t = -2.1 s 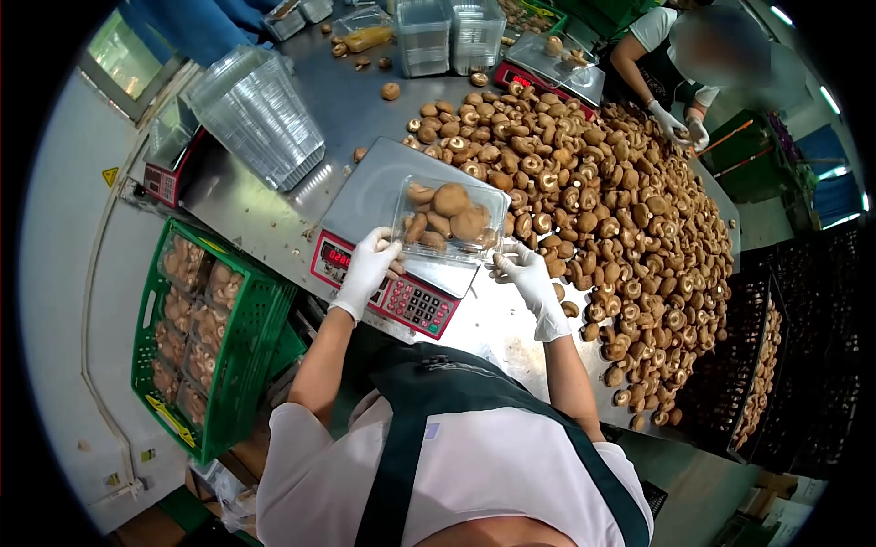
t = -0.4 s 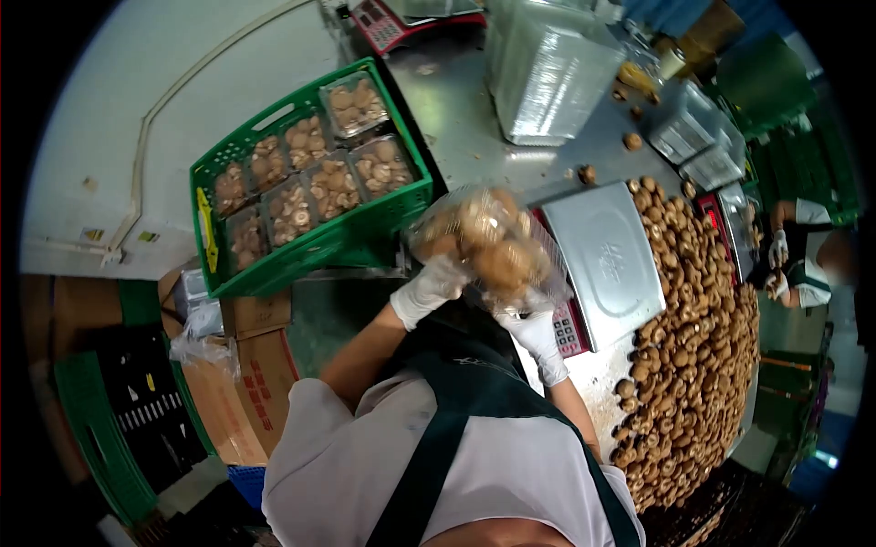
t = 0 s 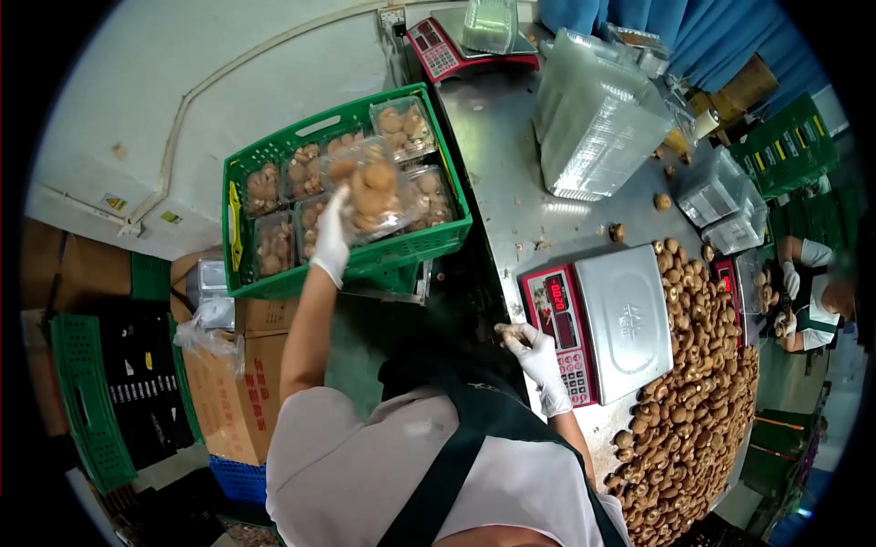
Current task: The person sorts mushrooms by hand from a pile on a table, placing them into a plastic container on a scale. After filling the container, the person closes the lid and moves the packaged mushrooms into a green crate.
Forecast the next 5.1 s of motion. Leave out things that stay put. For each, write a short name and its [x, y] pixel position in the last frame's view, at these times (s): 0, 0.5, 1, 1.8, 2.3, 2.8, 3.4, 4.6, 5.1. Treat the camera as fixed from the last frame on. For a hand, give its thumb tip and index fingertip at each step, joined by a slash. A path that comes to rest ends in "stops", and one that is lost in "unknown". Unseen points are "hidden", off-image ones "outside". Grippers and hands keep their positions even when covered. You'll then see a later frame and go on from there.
clear plastic container packed with mushrooms: [367, 189] [355, 135] hidden hidden hidden hidden hidden hidden hidden
clear plastic clamshell container: hidden hidden [626, 86] [648, 21] [628, 311] [637, 326] stops
left hand: [344, 186]/[358, 184] [368, 129]/[351, 117] [615, 112]/[614, 89] [634, 14]/[623, 8] [601, 313]/[607, 314] [660, 435]/[679, 425] [618, 456]/[638, 447] [604, 447]/[625, 431] [603, 448]/[630, 432]
right hand: [504, 337]/[501, 330] [551, 343]/[548, 340] [583, 388]/[581, 382] [594, 434]/[590, 428] [600, 458]/[596, 454] [637, 494]/[648, 495] [642, 473]/[651, 476] [627, 448]/[641, 447] [666, 456]/[667, 454]

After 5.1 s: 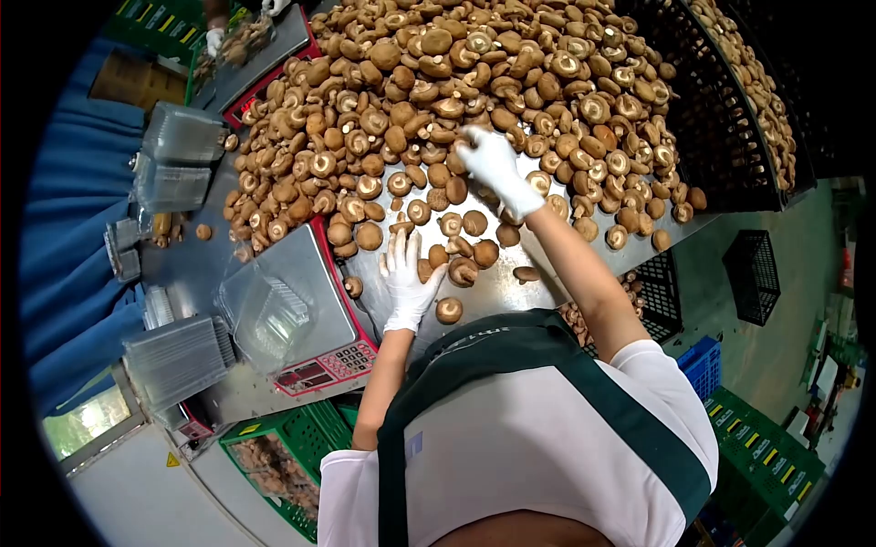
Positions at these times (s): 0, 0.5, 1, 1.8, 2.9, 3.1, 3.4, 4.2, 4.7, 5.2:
left hand: [445, 268]/[416, 234] [441, 271]/[416, 240] [482, 257]/[472, 215] [469, 271]/[454, 238] [434, 291]/[413, 260] [428, 295]/[407, 264] [426, 314]/[396, 282] [468, 267]/[453, 233] [442, 230]/[426, 211] [449, 244]/[440, 225]
right hand: [456, 147]/[461, 133] [484, 160]/[490, 150] [595, 259]/[599, 245] [609, 295]/[613, 278] [555, 272]/[559, 262] [487, 263]/[480, 253] [566, 283]/[566, 266] [496, 241]/[502, 192] [555, 201]/[572, 168] [520, 234]/[523, 202]

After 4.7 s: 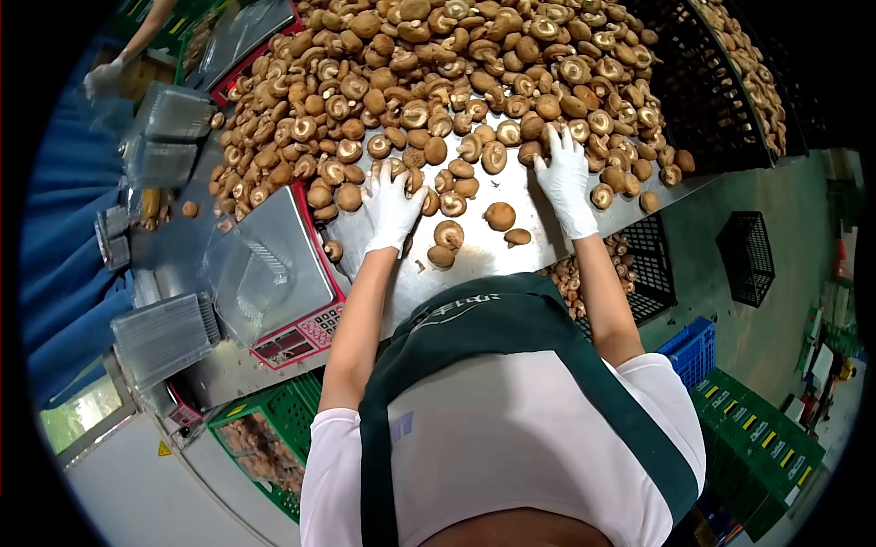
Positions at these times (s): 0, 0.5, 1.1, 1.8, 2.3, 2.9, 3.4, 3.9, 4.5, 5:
handful of brown mushrooms: hidden hidden hidden hidden hidden [455, 215] [465, 222] [462, 208] [455, 223] [438, 224]
left hand: [422, 190]/[406, 171] [425, 196]/[416, 178] [423, 251]/[391, 208] [456, 235]/[429, 186] [450, 251]/[443, 228] [450, 269]/[419, 216] [449, 267]/[428, 208] [458, 242]/[424, 186] [456, 248]/[437, 194] [438, 250]/[401, 201]
right hand: [536, 158]/[552, 125] [497, 182]/[500, 152] [557, 258]/[569, 234] [501, 236]/[507, 230] [519, 213]/[525, 195] [482, 243]/[485, 201] [507, 270]/[521, 211] [490, 242]/[474, 172] [470, 256]/[461, 191] [447, 255]/[438, 188]

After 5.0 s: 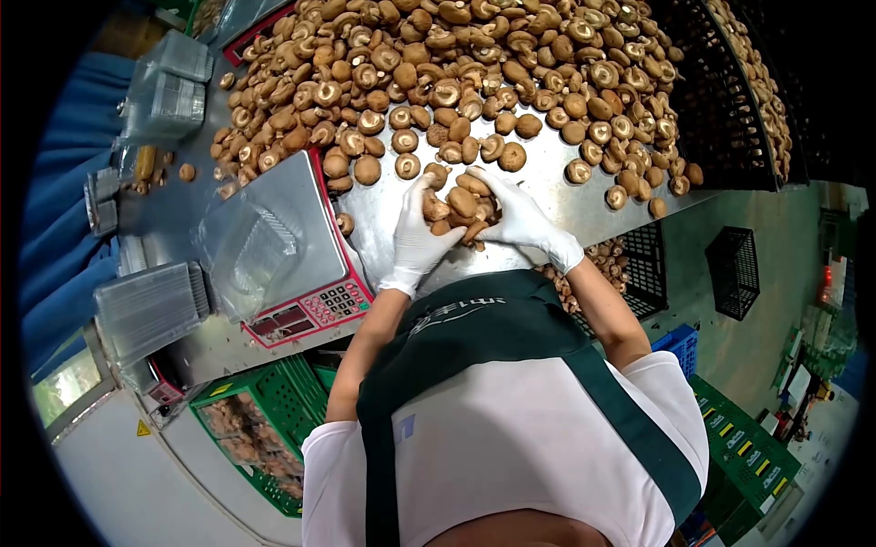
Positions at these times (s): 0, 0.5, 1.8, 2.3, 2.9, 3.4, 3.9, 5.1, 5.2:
handful of brown mushrooms: [460, 206] [227, 251] [255, 230] [253, 246] [253, 246] [252, 263] [239, 267] [259, 247] [259, 247]
large brown mushroom: [512, 157] [512, 157] [512, 157] [496, 147] [368, 183] [226, 237] [235, 224] [260, 208] [261, 207]
left hand: [464, 232]/[431, 178] [238, 267]/[190, 244] [277, 234]/[242, 218] [250, 283]/[221, 279] [236, 291]/[210, 289] [264, 283]/[241, 274] [198, 294]/[185, 291] [252, 306]/[239, 298] [259, 305]/[256, 297]
right hand: [473, 238]/[472, 169] [256, 266]/[210, 228] [575, 219]/[573, 200] [497, 161]/[492, 137] [369, 191]/[358, 188] [237, 254]/[212, 230] [283, 253]/[258, 205] [306, 226]/[311, 205] [305, 231]/[308, 225]

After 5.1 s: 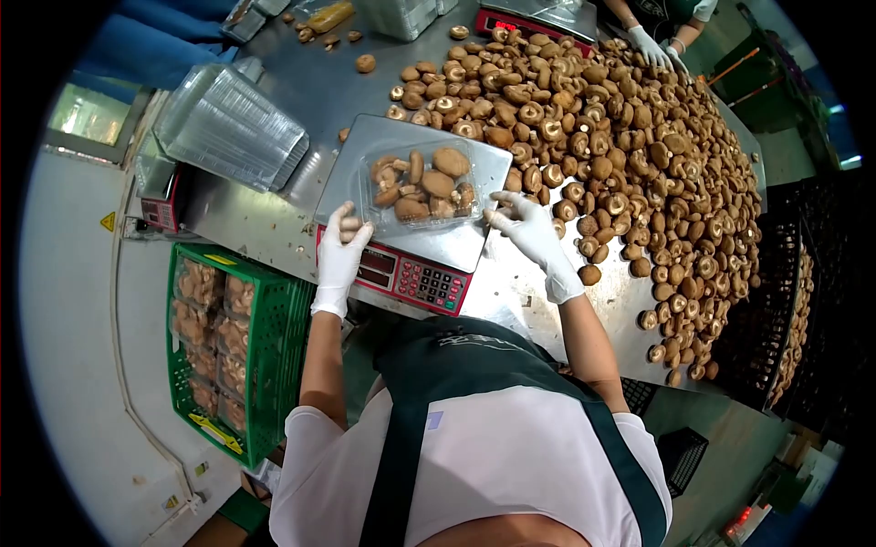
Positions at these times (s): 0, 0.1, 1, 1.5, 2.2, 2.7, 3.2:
clear plastic clamshell container: [422, 186] [421, 186] [428, 280] [358, 306] [359, 274] [415, 208] [438, 188]
handful of brown mushrooms: [418, 187] [417, 187] [424, 281] [354, 305] [357, 276] [413, 207] [435, 189]
left hand: [364, 226]/[353, 208] [373, 231]/[370, 221] [380, 265]/[363, 241] [287, 292]/[291, 266] [325, 266]/[288, 236] [376, 219]/[348, 178] [418, 233]/[428, 169]
right hand: [487, 213]/[493, 200] [479, 215]/[478, 211] [496, 253]/[494, 247] [407, 263]/[394, 256] [415, 251]/[408, 242] [479, 238]/[480, 234] [473, 216]/[487, 204]

